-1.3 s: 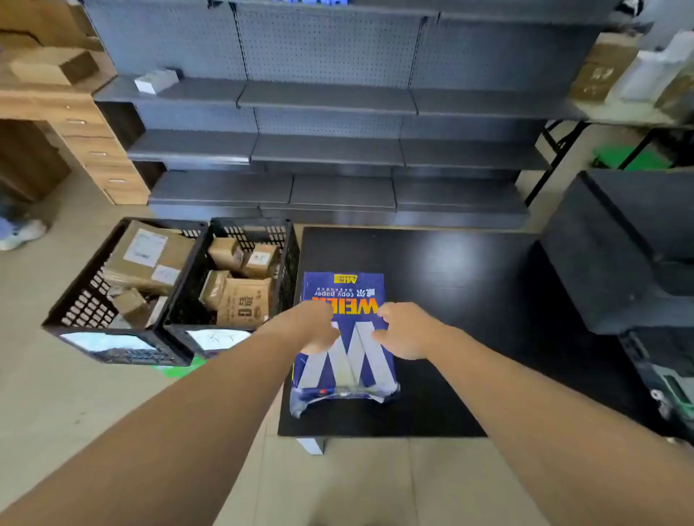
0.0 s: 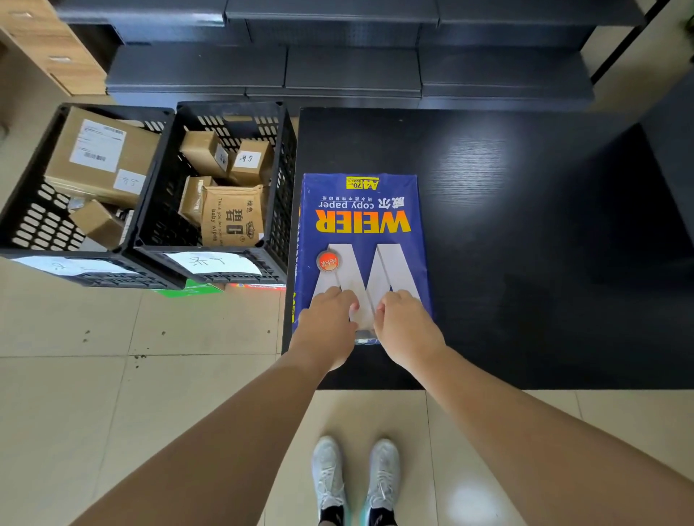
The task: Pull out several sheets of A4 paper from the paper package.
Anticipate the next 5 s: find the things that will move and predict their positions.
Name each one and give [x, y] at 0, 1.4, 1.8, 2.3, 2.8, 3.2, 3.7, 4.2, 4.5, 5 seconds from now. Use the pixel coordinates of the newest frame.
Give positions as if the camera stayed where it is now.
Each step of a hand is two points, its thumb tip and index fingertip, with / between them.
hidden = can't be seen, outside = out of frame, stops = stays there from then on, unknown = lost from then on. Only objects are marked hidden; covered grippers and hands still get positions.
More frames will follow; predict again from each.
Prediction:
stack of white A4 sheets: hidden hidden hidden [397, 336] [393, 336] [394, 337] [392, 339] [366, 354] [367, 360] [371, 378]
left hand: [353, 316]/[356, 304] [356, 359]/[345, 357] [360, 327]/[359, 319] [356, 317]/[360, 315] [361, 319]/[362, 314] [360, 320]/[361, 319] [361, 317]/[362, 316] [314, 361]/[283, 361] [308, 365]/[302, 374] [320, 377]/[309, 391]
right hand: [379, 307]/[382, 304] [376, 366]/[383, 361] [397, 353]/[402, 353] [438, 340]/[427, 350] [433, 334]/[429, 330] [428, 336]/[425, 342] [431, 343]/[428, 351] [425, 352]/[431, 357] [429, 371]/[425, 375] [429, 378]/[423, 385]

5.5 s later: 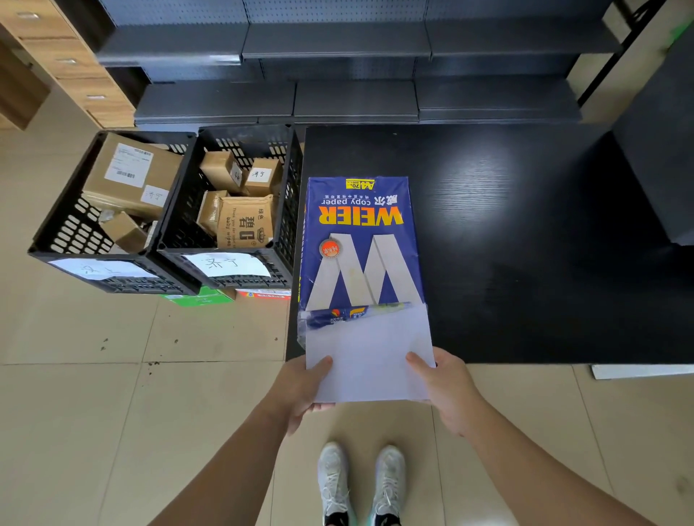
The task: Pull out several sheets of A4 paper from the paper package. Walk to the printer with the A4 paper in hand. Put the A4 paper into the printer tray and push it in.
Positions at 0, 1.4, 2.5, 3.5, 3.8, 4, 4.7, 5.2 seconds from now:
stack of white A4 sheets: [369, 355] outside hidden outside outside outside outside outside
left hand: [330, 359]/[336, 360] outside unknown
right hand: [409, 357]/[404, 354] outside unknown

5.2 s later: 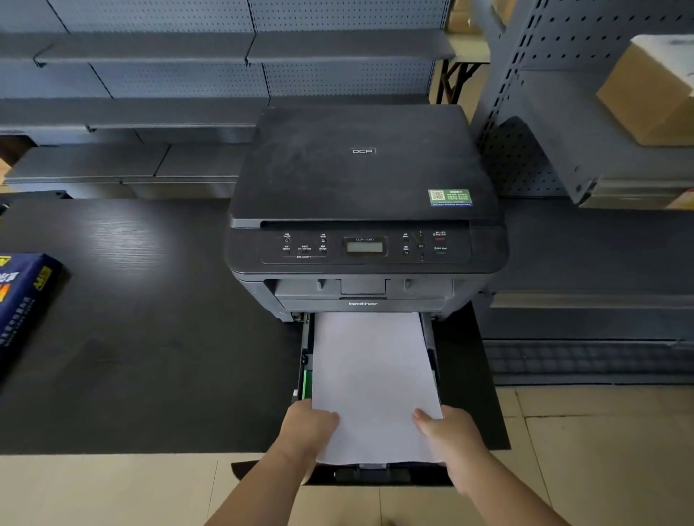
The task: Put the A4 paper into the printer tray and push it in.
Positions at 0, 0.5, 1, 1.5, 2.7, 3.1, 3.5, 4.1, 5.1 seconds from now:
black printer paper tray: [371, 399] [371, 399] [371, 399] [371, 399] [371, 399] [371, 399] [371, 399] [370, 393] [363, 323]
left hand: [331, 421]/[339, 414] [326, 397]/[330, 392] [320, 405]/[306, 390] [307, 408]/[301, 399] [295, 414]/[310, 405] [295, 409]/[301, 398] [294, 417]/[264, 391] [279, 485]/[246, 450] [293, 319]/[283, 311]
right hand: [414, 411]/[414, 417] [410, 382]/[418, 409] [441, 413]/[437, 411] [435, 412]/[440, 414] [436, 410]/[436, 412] [434, 410]/[436, 411] [455, 439]/[473, 395] [458, 491]/[469, 460] [437, 321]/[440, 315]

